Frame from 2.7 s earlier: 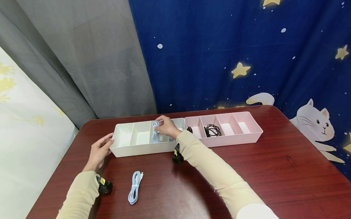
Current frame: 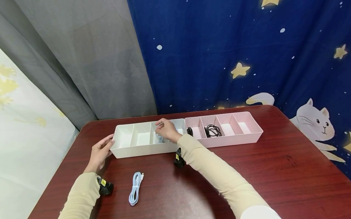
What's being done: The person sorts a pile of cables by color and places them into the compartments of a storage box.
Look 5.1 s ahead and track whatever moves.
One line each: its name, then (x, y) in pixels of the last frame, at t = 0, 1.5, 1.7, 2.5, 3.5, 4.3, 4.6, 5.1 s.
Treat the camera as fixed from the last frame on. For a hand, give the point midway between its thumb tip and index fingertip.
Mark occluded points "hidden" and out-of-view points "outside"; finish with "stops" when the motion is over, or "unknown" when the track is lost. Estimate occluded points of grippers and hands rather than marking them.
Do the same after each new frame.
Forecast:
right hand: (152, 128) (149, 140) (148, 144) (142, 159) (138, 171) (137, 175) stops

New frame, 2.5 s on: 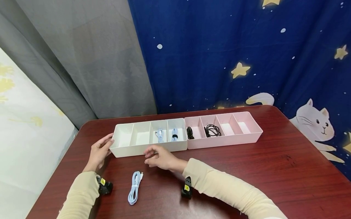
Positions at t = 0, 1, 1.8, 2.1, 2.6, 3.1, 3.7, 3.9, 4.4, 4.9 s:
right hand: (141, 159) (137, 171) (136, 174) (136, 175) stops

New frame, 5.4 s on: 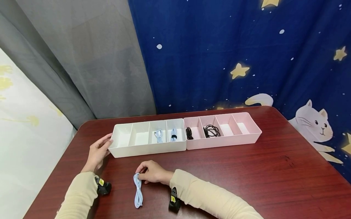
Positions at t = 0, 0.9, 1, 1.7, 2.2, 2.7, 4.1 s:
light blue coiled cable: (138, 190) (138, 191) (138, 191) (137, 192) (138, 193) (139, 192) (142, 182)
right hand: (134, 177) (134, 178) (134, 178) (133, 179) (135, 180) (135, 180) (139, 171)

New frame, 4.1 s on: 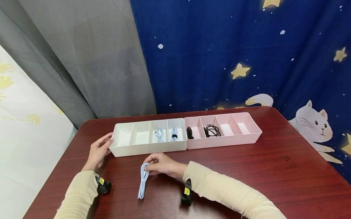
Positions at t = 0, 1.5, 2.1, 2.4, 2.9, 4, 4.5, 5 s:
light blue coiled cable: (143, 181) (140, 148) (143, 138) (143, 132) (142, 128) (142, 133) (138, 134) (137, 136)
right hand: (140, 170) (137, 138) (140, 128) (142, 124) (140, 120) (139, 125) (135, 129) (133, 132)

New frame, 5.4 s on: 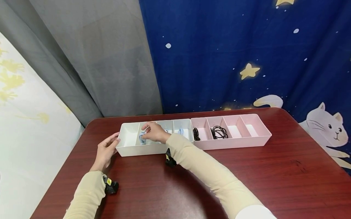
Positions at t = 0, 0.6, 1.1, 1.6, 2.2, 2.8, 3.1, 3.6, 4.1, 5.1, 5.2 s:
right hand: (138, 135) (138, 133) (138, 133) (138, 131) (138, 130) (140, 131) (142, 131) (148, 138) (163, 147) (188, 157) (189, 157)

